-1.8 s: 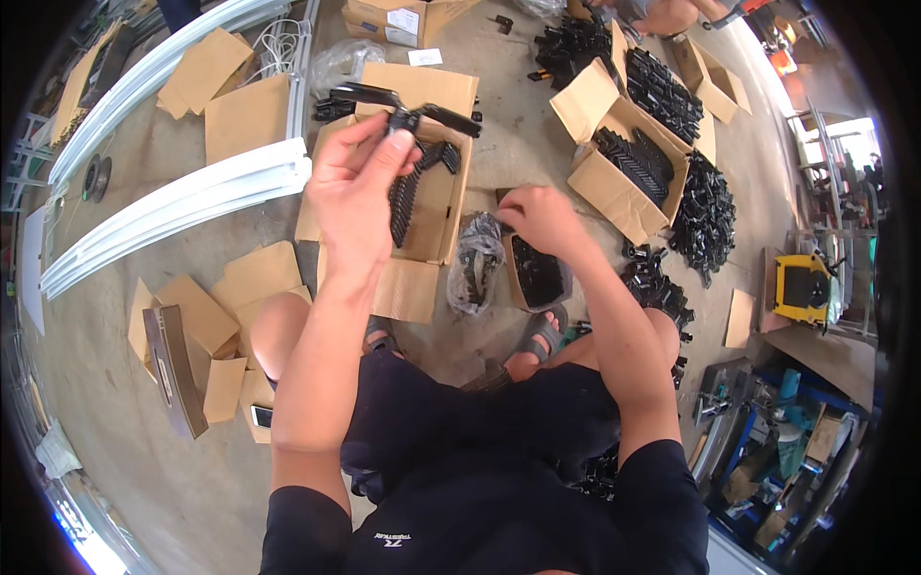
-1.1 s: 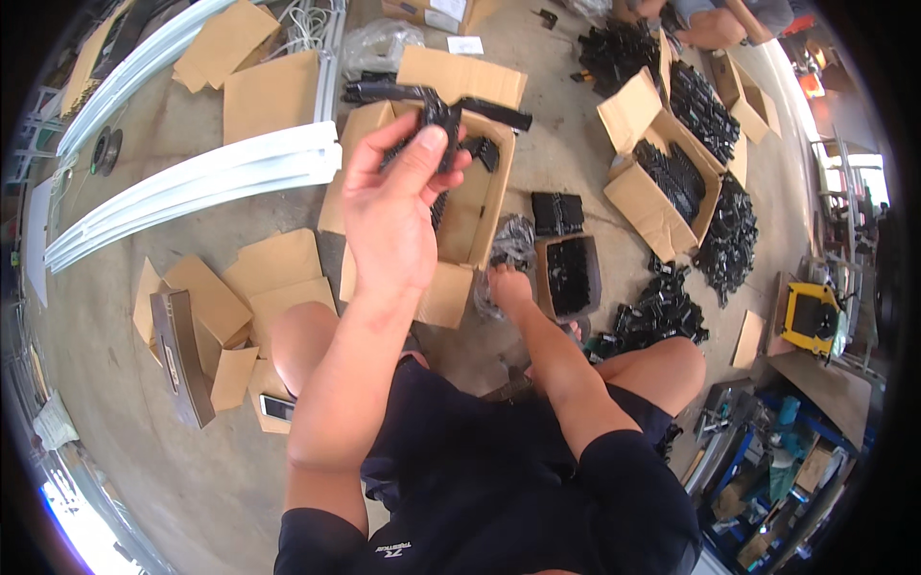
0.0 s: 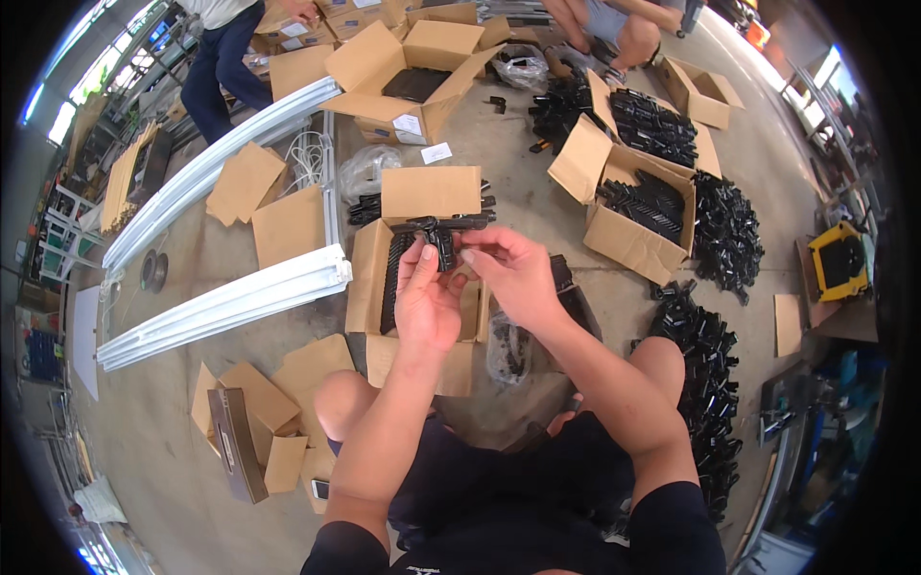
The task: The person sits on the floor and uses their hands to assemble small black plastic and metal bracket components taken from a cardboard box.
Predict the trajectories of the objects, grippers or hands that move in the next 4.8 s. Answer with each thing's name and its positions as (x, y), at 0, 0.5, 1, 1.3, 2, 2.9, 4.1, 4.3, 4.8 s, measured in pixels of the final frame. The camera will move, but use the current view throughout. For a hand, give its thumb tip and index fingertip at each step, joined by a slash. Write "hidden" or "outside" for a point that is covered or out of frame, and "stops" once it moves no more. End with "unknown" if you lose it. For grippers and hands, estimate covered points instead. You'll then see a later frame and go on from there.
black T-shaped bracket assembly: (442, 236) (460, 228) (456, 230) (458, 230) (462, 230) (464, 228) (466, 228) (466, 230) (494, 272)
left hand: (426, 250)/(425, 236) (452, 250)/(444, 232) (450, 248)/(443, 238) (451, 250)/(445, 240) (457, 251)/(449, 242) (462, 252)/(453, 241) (461, 251)/(453, 238) (458, 252)/(451, 240) (459, 262)/(476, 257)
right hand: (470, 252)/(464, 244) (479, 234)/(475, 227) (473, 234)/(470, 233) (474, 236)/(471, 232) (479, 236)/(477, 235) (481, 235)/(479, 236) (483, 240)/(481, 232) (484, 233)/(480, 225) (511, 282)/(489, 228)

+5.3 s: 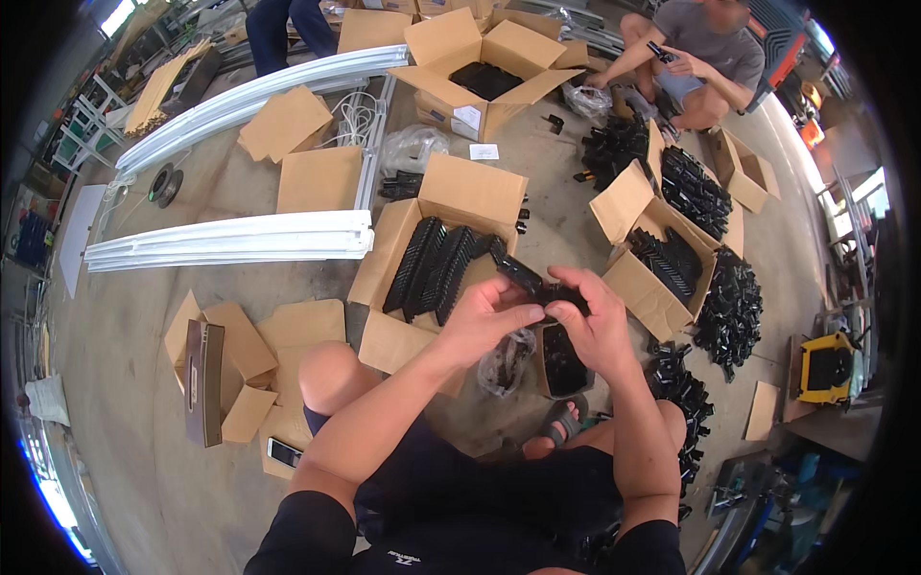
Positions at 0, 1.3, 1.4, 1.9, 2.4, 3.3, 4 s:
black T-shaped bracket assembly: (538, 287) (529, 273) (512, 261) (527, 271) (456, 233) (458, 238) (434, 207)
left hand: (536, 313)/(542, 290) (520, 287)/(513, 246) (512, 278)/(503, 238) (522, 286)/(520, 249) (441, 237)/(453, 220) (445, 234)/(455, 221) (421, 204)/(429, 195)
right hand: (549, 313)/(557, 282) (553, 289)/(555, 263) (536, 295)/(540, 270) (514, 303)/(517, 295) (600, 258)/(597, 250) (559, 351)/(561, 347) (557, 328)/(562, 332)

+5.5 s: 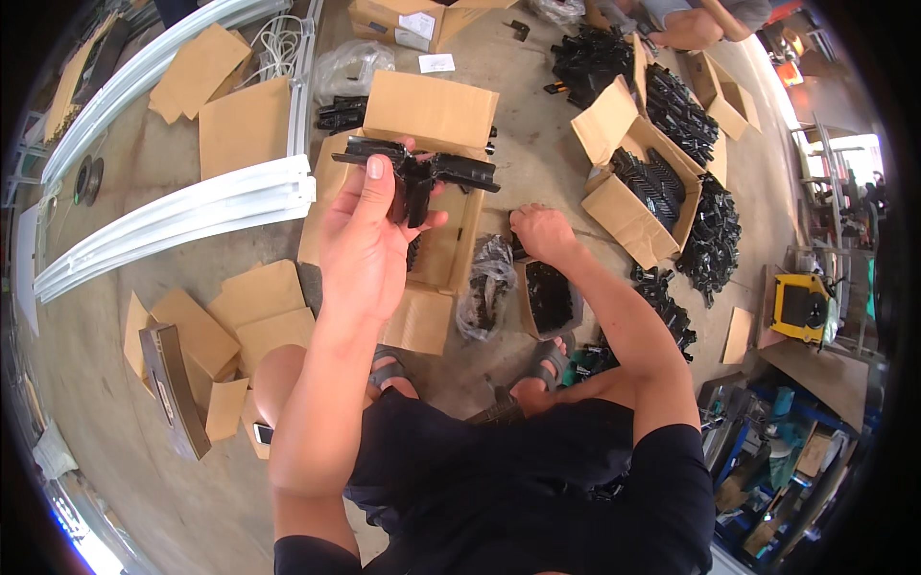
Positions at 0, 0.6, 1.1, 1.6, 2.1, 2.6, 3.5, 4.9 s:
black T-shaped bracket assembly: (416, 172) (436, 206) (458, 207) (452, 194) (494, 225) (525, 286) (550, 449) (563, 285)
black bracket half shell: hidden hidden hidden hidden (607, 190) (535, 278) (553, 442) (567, 280)
left hand: (376, 159)/(409, 145) (392, 188)/(421, 170) (413, 187)/(437, 172) (420, 175)/(442, 164) (474, 216)/(498, 189) (517, 304)/(533, 261) (521, 453)/(578, 422) (558, 306)/(561, 260)
right hand: (519, 233)/(523, 228) (513, 246)/(514, 246) (544, 239)/(565, 230) (578, 240)/(580, 236) (638, 229)/(624, 210) (599, 300)/(573, 284) (590, 457)/(540, 418) (575, 305)/(594, 252)

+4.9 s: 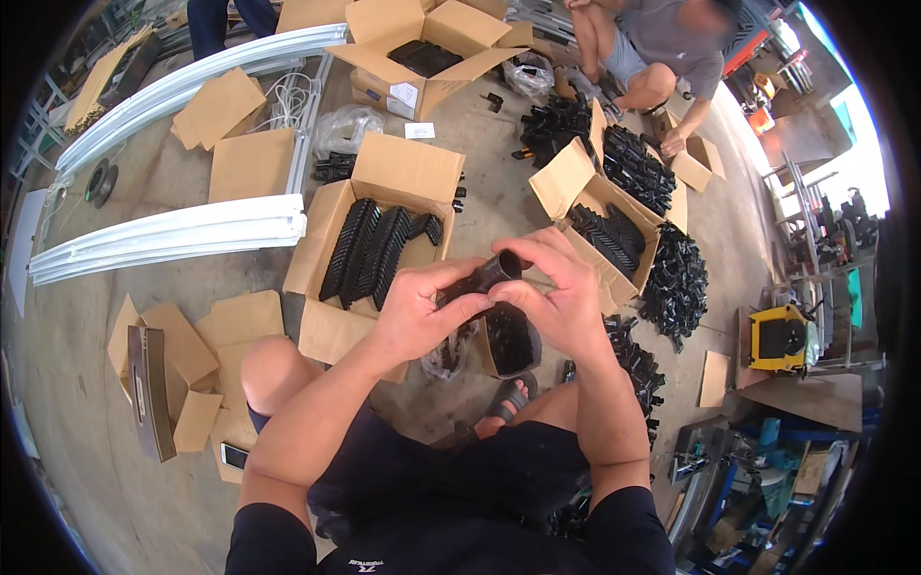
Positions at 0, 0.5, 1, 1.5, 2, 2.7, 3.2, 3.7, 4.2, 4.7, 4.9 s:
black T-shaped bracket assembly: (484, 280) (488, 278) (489, 282) (471, 298) (478, 301) (465, 272) (456, 287) stops
black bracket half shell: (486, 276) (491, 273) (492, 278) (468, 281) (473, 286) (462, 271) (456, 284) stops
left hand: (483, 301)/(485, 265) (484, 302)/(486, 267) (482, 309)/(484, 272) (470, 290)/(482, 268) (470, 290)/(485, 280) (465, 289)/(459, 259) (450, 305)/(441, 276) (447, 304)/(442, 277) (445, 303)/(441, 278) (447, 305)/(440, 278) (455, 305)/(454, 278)
right hand: (491, 292)/(504, 248) (493, 285)/(506, 247) (491, 293)/(500, 255) (514, 249)/(504, 238) (494, 319)/(496, 318) (508, 315)/(513, 305) (499, 287)/(498, 269) (468, 303)/(458, 285) (464, 308)/(456, 285) (474, 303)/(466, 257) (473, 295)/(466, 261)

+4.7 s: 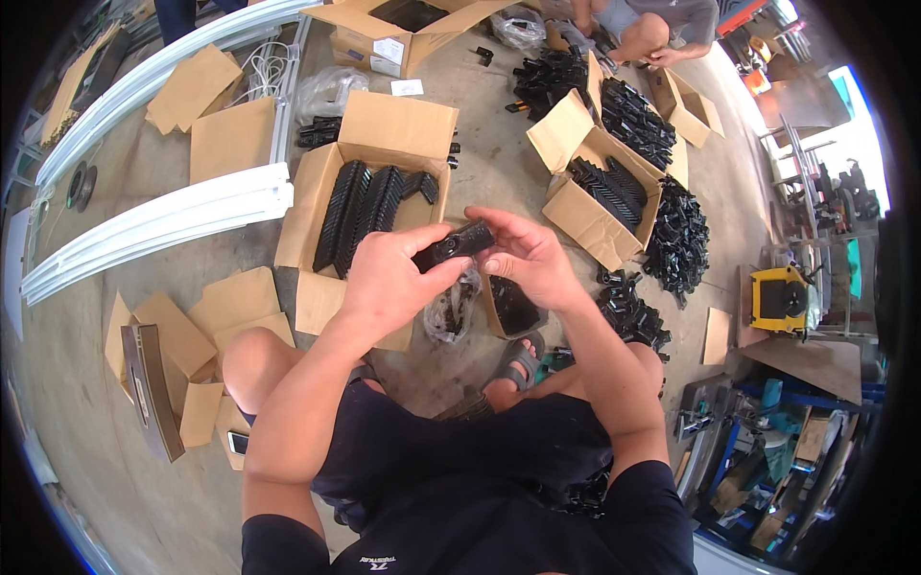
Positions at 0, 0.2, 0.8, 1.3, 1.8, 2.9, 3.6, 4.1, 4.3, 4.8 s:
black T-shaped bracket assembly: (453, 247) (457, 248) (462, 240) (435, 213) (398, 207) (412, 192) (412, 193) (443, 206) (451, 209) (451, 212)
black bracket half shell: (453, 246) (457, 246) (461, 235) (436, 201) (388, 188) (400, 173) (396, 171) (437, 187) (446, 190) (446, 193)
left hand: (454, 267)/(445, 238) (464, 267)/(460, 237) (465, 254)/(459, 232) (431, 225)/(420, 195) (375, 182)/(382, 179) (400, 179)/(392, 175) (394, 177)/(391, 170) (426, 196)/(418, 183) (436, 203)/(427, 189) (436, 207)/(427, 193)
right hand: (484, 264)/(472, 214) (483, 255)/(472, 218) (487, 235)/(475, 209) (447, 297)/(452, 295) (439, 305)/(441, 303) (420, 287)/(416, 274) (424, 285)/(416, 270) (474, 205)/(475, 193) (469, 208)/(470, 198) (471, 210)/(466, 208)

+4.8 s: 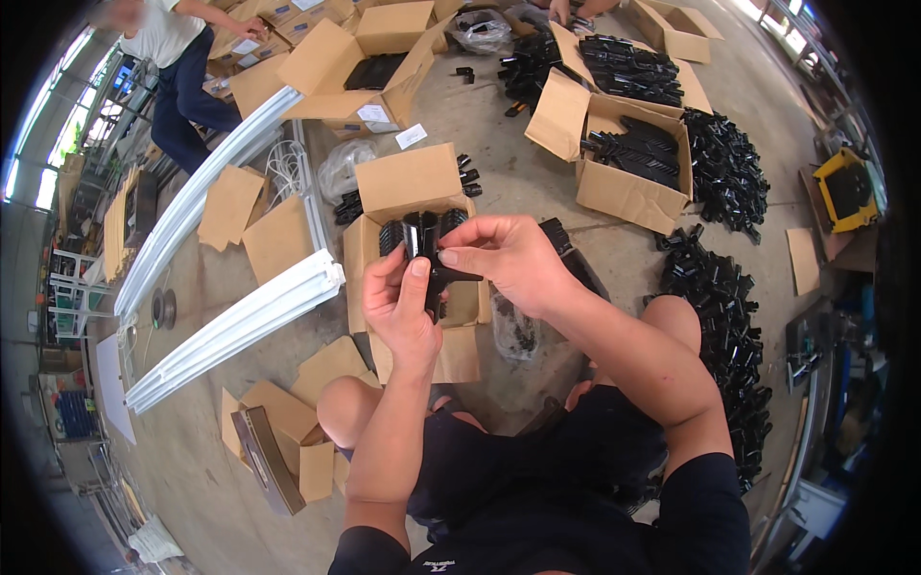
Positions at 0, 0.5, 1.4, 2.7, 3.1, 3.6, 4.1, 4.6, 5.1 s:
black T-shaped bracket assembly: (430, 262) (440, 261) (451, 265) (453, 265) (454, 263) (437, 264) (454, 264) (465, 255) (471, 238)
black bracket half shell: (420, 247) (434, 247) (444, 250) (446, 249) (446, 248) (426, 246) (442, 247) (458, 242) (466, 240)
left hand: (414, 263)/(406, 253) (426, 257)/(419, 245) (437, 261)/(430, 248) (439, 262)/(431, 248) (441, 259)/(433, 248) (413, 253)/(415, 244) (432, 251)/(428, 240) (450, 252)/(445, 240) (440, 243)/(450, 212)
right hand: (446, 254)/(446, 251) (458, 253)/(461, 249) (467, 258)/(469, 257) (472, 259)/(474, 251) (476, 253)/(478, 242) (476, 429)/(449, 434) (483, 245)/(484, 237) (482, 248)/(483, 244) (502, 223)/(490, 221)

